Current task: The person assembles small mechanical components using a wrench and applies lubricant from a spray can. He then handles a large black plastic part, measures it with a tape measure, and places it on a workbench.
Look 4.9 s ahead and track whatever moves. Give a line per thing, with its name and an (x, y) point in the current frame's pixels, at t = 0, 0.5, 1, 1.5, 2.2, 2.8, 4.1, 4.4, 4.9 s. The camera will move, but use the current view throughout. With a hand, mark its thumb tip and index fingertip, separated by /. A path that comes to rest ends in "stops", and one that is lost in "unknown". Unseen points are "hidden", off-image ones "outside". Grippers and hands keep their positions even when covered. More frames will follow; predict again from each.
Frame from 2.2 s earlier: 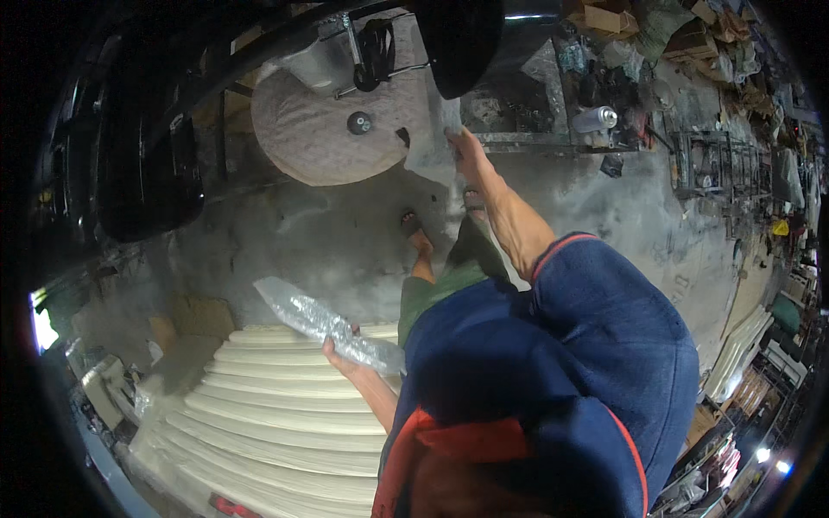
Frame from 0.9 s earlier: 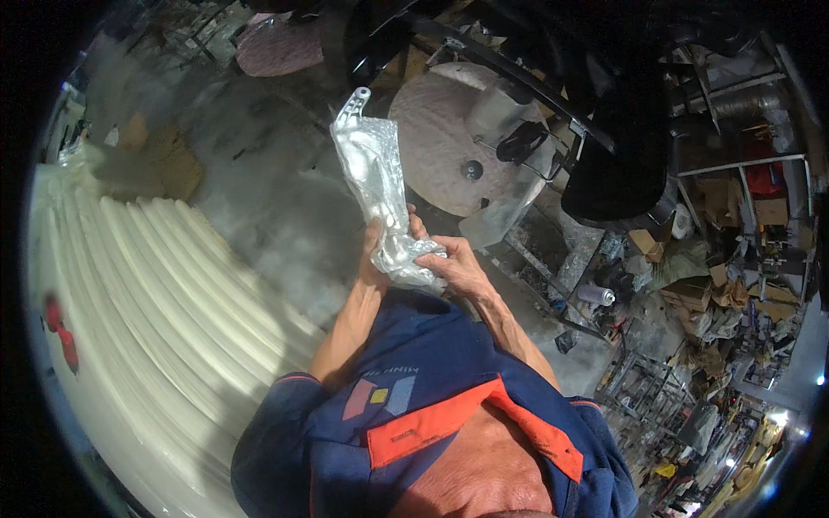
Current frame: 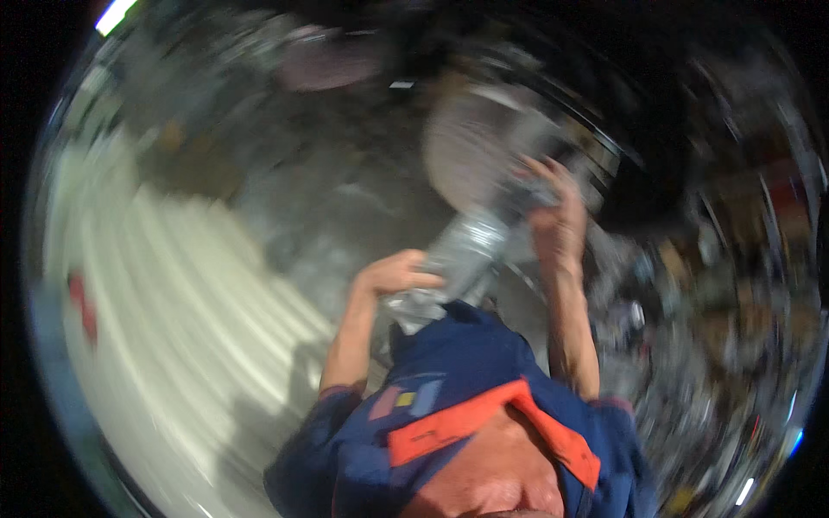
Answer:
bent silver metal bracket: (477, 236) (527, 229) (653, 318) (587, 244) (568, 63) (568, 64) (579, 77) stops
clear bubble wrap sleeve: (456, 259) (492, 248) (474, 288) (521, 311) hidden hidden hidden hidden hidden
left hand: (440, 284)/(440, 279) (441, 285)/(447, 265) (421, 283)/(420, 257) (560, 298)/(575, 267) (228, 180)/(212, 163) (249, 254)/(253, 253) (426, 242)/(422, 246) (435, 255)/(427, 254) (540, 358)/(534, 351)
right hand: (563, 183)/(547, 165) (659, 217)/(652, 211) (763, 377)/(770, 355) (639, 249)/(646, 200) (580, 106)/(600, 81) (567, 79)/(595, 74) (500, 380)/(501, 377) (461, 414)/(457, 414) (490, 461)/(484, 459)

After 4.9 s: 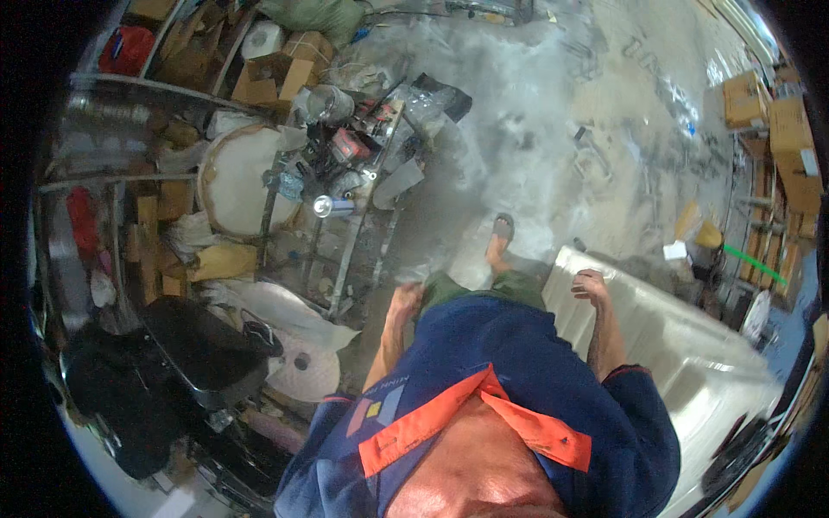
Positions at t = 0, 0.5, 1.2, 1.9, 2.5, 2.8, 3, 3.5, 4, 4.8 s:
yellow tape measure: hidden hidden outside outside outside outside (360, 18) (491, 109) (395, 284) (241, 394)
left hand: (422, 289)/(421, 288) (439, 194)/(439, 202) (414, 77)/(420, 82) (384, 32)/(391, 33) (497, 11)/(505, 12) (510, 43)/(516, 47) (483, 70)/(486, 73) (511, 139)/(512, 142) (477, 329)/(473, 324) (286, 467)/(286, 464)
right hand: (577, 276)/(578, 274) (526, 165)/(525, 166) outside outside outside outside/(272, 4) (368, 43)/(373, 53) (503, 108)/(498, 137) (416, 256)/(421, 287) (291, 286)/(278, 282)

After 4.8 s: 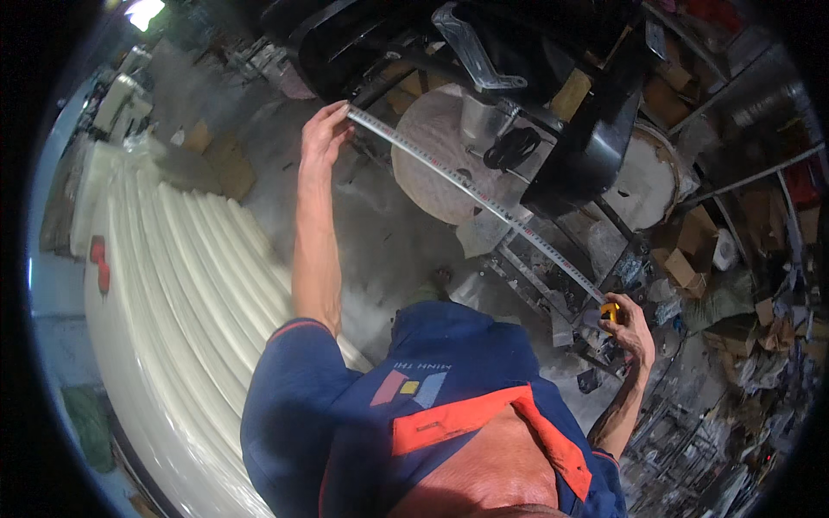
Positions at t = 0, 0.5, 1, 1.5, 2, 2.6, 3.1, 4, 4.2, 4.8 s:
yellow tape measure: (610, 313) (571, 277) (571, 295) (512, 326) (483, 342) (538, 358) (519, 367) (517, 341) (518, 349) (517, 266)
left hand: (344, 109)/(346, 105) (372, 81)/(369, 81) (379, 83)/(373, 82) (380, 70)/(375, 71) stops
right hand: (603, 324)/(608, 299) (591, 326)/(602, 303) (622, 362)/(629, 352) (556, 373)/(552, 361) (508, 364)/(498, 351) (558, 399)/(554, 394) (527, 387)/(526, 383) (535, 346)/(525, 344) (526, 363)/(523, 358) (513, 252)/(524, 254)

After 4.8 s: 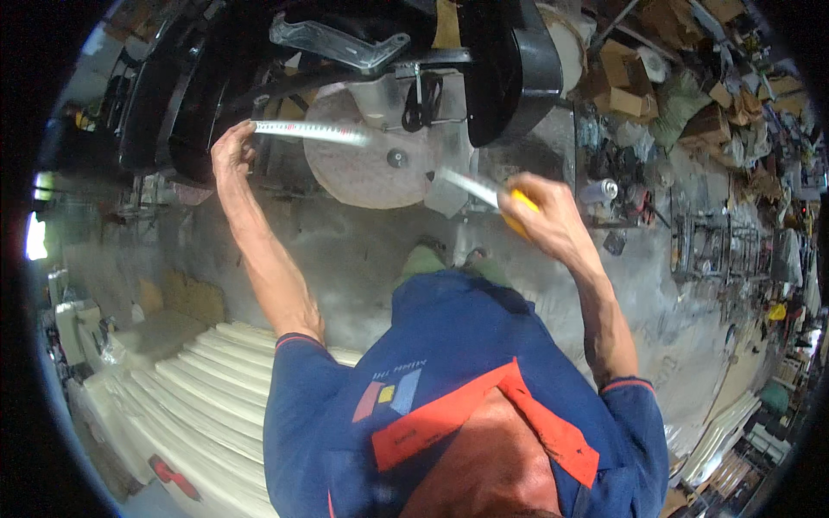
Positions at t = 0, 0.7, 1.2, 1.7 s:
yellow tape measure: (519, 212) (501, 137) (490, 141) (495, 140)
left hand: (253, 125)/(250, 120) (260, 125)/(255, 124) (263, 121)/(256, 119) (325, 102)/(325, 89)
right hand: (507, 202)/(514, 195) (489, 125)/(511, 134) (483, 128)/(505, 140) (489, 129)/(507, 141)

